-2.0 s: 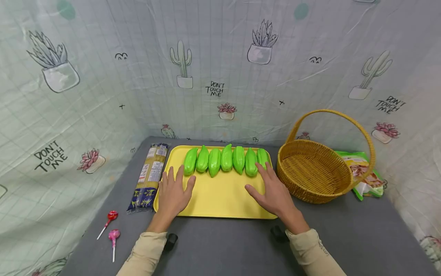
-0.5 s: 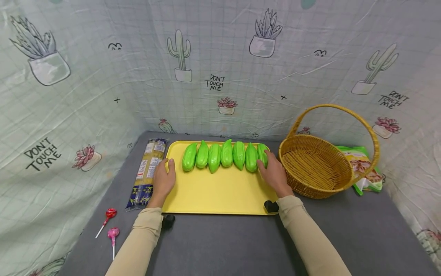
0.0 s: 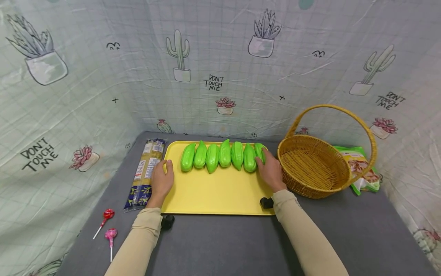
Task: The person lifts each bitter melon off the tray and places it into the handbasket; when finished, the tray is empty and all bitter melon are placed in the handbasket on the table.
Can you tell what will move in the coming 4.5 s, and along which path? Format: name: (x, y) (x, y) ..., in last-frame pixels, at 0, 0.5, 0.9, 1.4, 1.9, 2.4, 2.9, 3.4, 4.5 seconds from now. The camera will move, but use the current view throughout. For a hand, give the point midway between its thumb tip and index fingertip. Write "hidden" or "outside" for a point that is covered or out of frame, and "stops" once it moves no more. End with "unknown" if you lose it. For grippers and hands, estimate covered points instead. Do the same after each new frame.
green bitter melon: (260, 153) (261, 153) (261, 153) (262, 151) (267, 148) (281, 146) (301, 148) (317, 149) (317, 157)
right hand: (258, 153) (259, 154) (259, 154) (260, 155) (267, 154) (282, 152) (305, 153) (320, 153) (318, 159)

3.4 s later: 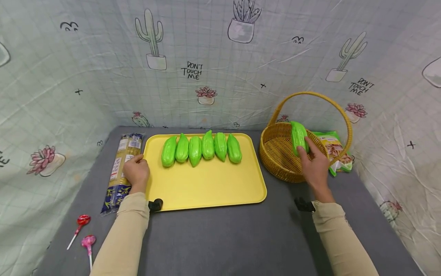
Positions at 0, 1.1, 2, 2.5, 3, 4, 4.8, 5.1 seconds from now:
green bitter melon: (299, 137) (299, 145) (296, 149) (296, 149) (298, 150) (295, 151) stops
right hand: (302, 141) (300, 147) (297, 148) (297, 147) (298, 151) (298, 146) (290, 137) (285, 136)

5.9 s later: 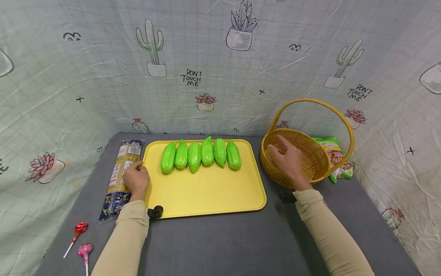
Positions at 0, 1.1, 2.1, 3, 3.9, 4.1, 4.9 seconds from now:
right hand: (273, 140) (255, 142) (240, 147) (232, 153) (230, 154) (231, 155) (234, 150)

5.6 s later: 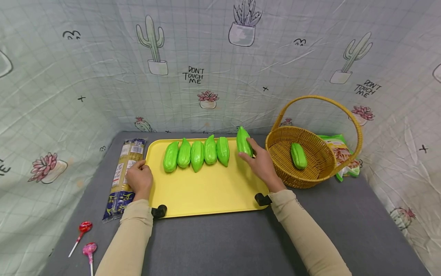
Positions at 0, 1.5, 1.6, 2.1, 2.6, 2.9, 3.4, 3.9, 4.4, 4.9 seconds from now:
green bitter melon: (244, 143) (264, 139) (264, 139) (271, 140) (277, 141) (279, 141) (280, 146) (283, 148) (288, 149) (293, 150)
right hand: (243, 146) (263, 141) (264, 141) (271, 141) (276, 141) (278, 142) (279, 146) (283, 146) (288, 147) (293, 148)

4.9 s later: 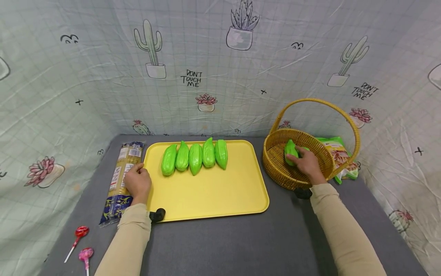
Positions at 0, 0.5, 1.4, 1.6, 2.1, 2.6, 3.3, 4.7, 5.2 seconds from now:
right hand: (291, 151) (291, 151) (291, 149) (291, 147) (285, 140) (274, 140) (256, 142) (229, 150) (225, 150)

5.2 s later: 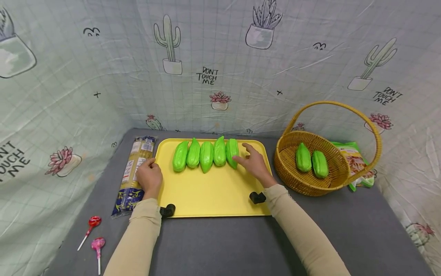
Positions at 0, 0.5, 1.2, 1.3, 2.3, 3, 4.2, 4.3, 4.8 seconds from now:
green bitter melon: (232, 153) (232, 153) (232, 153) (232, 153) (235, 151) (238, 148) (254, 144) (255, 145) (261, 144)
right hand: (236, 150) (233, 151) (230, 151) (230, 151) (233, 150) (237, 149) (254, 147) (255, 146) (261, 146)

